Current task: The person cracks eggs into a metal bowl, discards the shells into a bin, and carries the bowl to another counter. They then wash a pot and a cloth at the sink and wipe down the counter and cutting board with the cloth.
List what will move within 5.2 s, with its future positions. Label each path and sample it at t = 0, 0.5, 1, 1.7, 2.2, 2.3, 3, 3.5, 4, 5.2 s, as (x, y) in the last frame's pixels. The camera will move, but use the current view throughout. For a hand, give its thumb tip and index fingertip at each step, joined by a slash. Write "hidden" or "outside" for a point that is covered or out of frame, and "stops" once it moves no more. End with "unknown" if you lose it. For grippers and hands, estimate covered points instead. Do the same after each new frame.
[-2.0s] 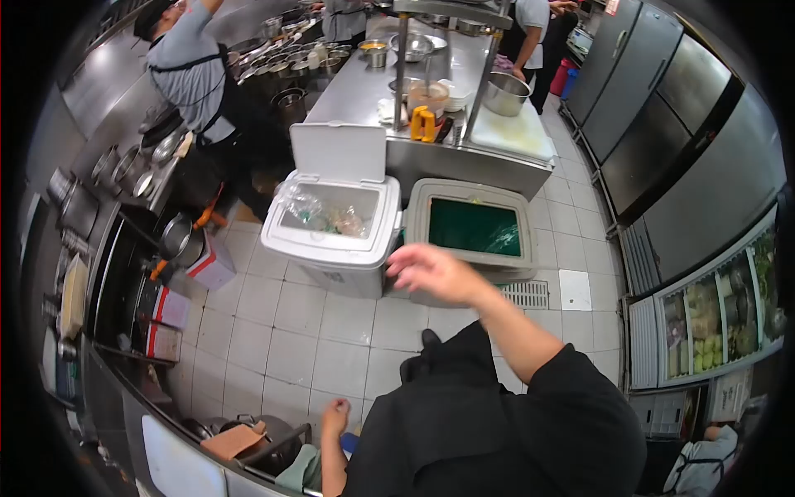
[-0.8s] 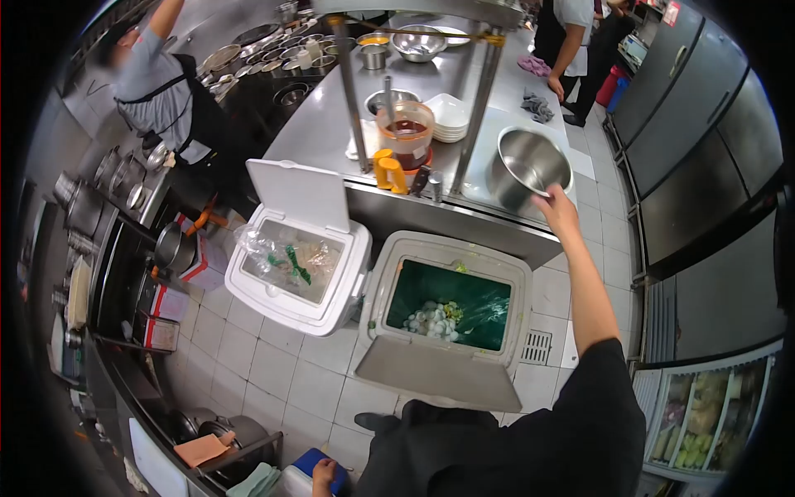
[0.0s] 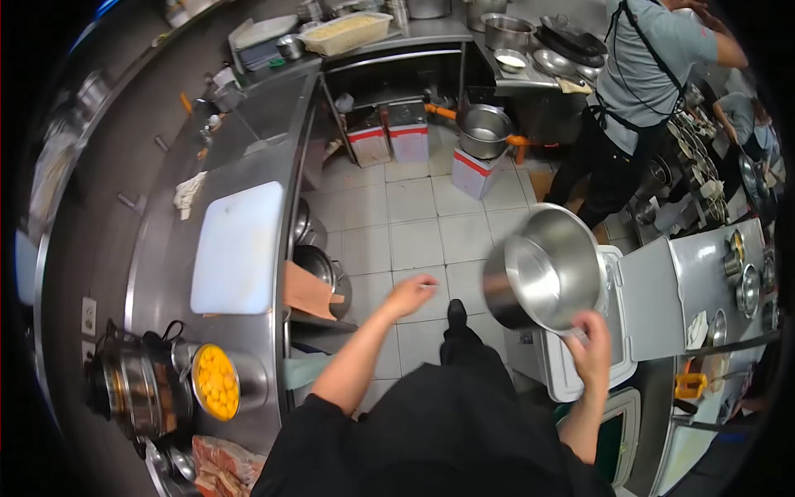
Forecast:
stainless steel pot: (544, 270) (394, 118) (272, 93) (232, 125) (237, 121) (236, 119) (231, 117) (240, 115) (231, 117) (268, 127)
left hand: (434, 292)/(433, 286) (337, 247)/(340, 248) (253, 111)/(253, 117) (224, 136)/(226, 140) (230, 124)/(227, 128) (224, 121)/(221, 125) (218, 130)/(218, 136) (215, 111)/(219, 112) (219, 119)/(220, 127) (245, 144)/(250, 141)
right hand: (566, 335)/(575, 323) (428, 136)/(429, 123) (300, 85)/(294, 80) (221, 121)/(213, 121) (226, 141)/(227, 144) (234, 138)/(237, 142) (240, 116)/(243, 119) (229, 123)/(232, 125) (212, 119)/(216, 121) (259, 110)/(263, 117)

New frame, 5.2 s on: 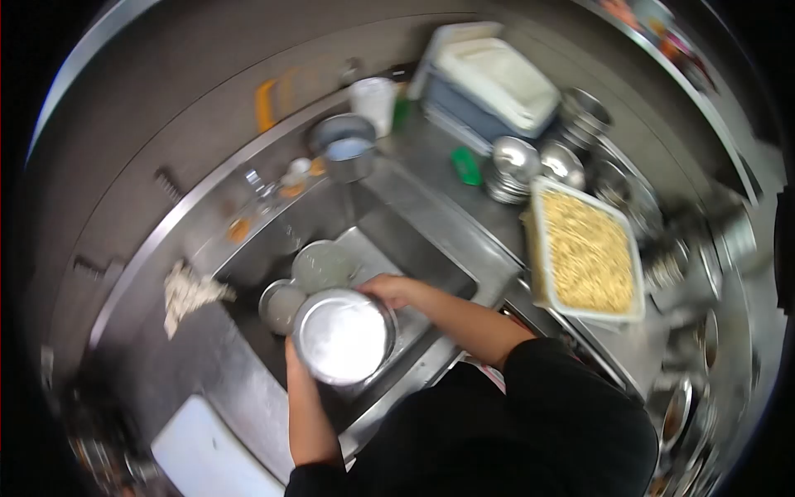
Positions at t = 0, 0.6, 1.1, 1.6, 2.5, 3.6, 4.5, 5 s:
stainless steel pot: (343, 335) (534, 129) (600, 94) (595, 99) stops
white cloth: (190, 293) (190, 293) (190, 293) (190, 293) (190, 293) (307, 245) (286, 221) (285, 231)
left hand: (293, 323)/(307, 314) (335, 324)/(331, 337) (352, 386)/(336, 371) (310, 216)/(281, 200) (266, 214)/(272, 226) (280, 232)/(301, 238) (272, 212)/(278, 212) (274, 227)/(279, 227)
right hand: (355, 288)/(352, 300) (558, 113)/(554, 107) (597, 94)/(596, 90) (536, 74)/(534, 61) (272, 211)/(268, 221) (294, 213)/(296, 222) (276, 206)/(284, 212) (276, 215)/(283, 220)

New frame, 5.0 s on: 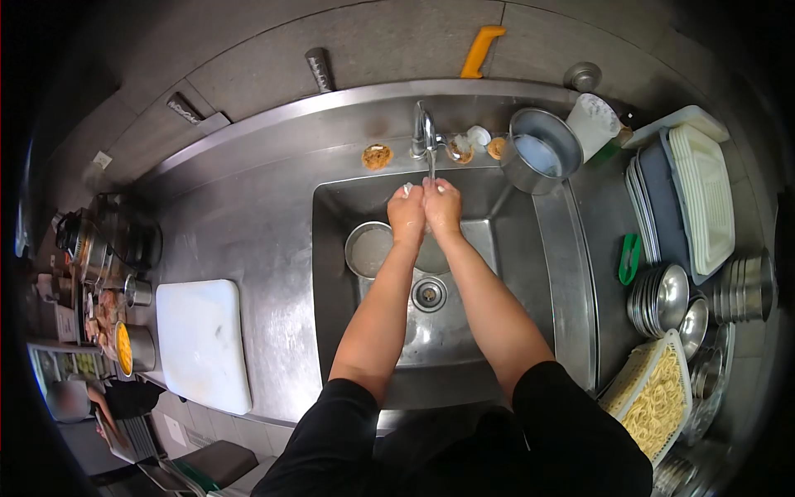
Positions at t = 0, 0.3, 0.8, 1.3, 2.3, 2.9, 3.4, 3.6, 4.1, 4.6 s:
white cloth: (424, 191) (399, 230) (351, 291) (279, 285) (171, 261) (170, 263) (230, 312) (225, 395) (176, 334) (149, 397)
left hand: (417, 187)/(421, 190) (387, 208)/(388, 220) (344, 307)/(337, 286) (259, 388)/(252, 366) (242, 440)/(248, 441) (272, 461)/(278, 463) (252, 442)/(257, 442) (260, 450)/(264, 452) (265, 473)/(271, 474) (261, 463)/(267, 462)
right hand: (426, 176)/(430, 184) (452, 150)/(461, 154) (366, 292)/(359, 273) (250, 228)/(266, 209) (164, 280)/(157, 275) (172, 276)/(167, 276) (256, 305)/(246, 292) (253, 374)/(248, 367) (164, 323)/(160, 322) (148, 390)/(147, 389)

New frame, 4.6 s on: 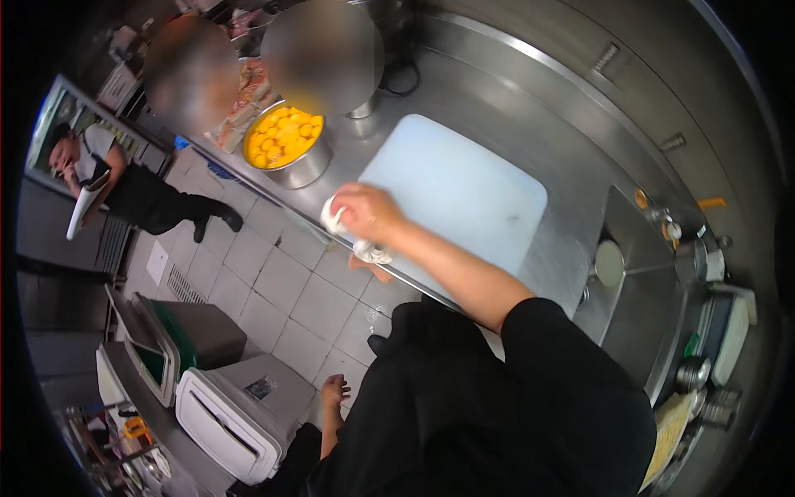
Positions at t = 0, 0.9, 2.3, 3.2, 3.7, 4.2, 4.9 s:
white cloth: (350, 226) (585, 239) hidden hidden (601, 183) stops
left hand: (341, 374)/(341, 375) (363, 353)/(361, 353) (361, 445)/(372, 446) (356, 447)/(368, 448) (372, 436)/(375, 439) (357, 434)/(364, 437) (368, 436)/(373, 439)
right hand: (343, 214)/(334, 211) (566, 251)/(569, 231) (390, 233)/(387, 217) (394, 206)/(392, 192) (393, 211)/(390, 199) stops

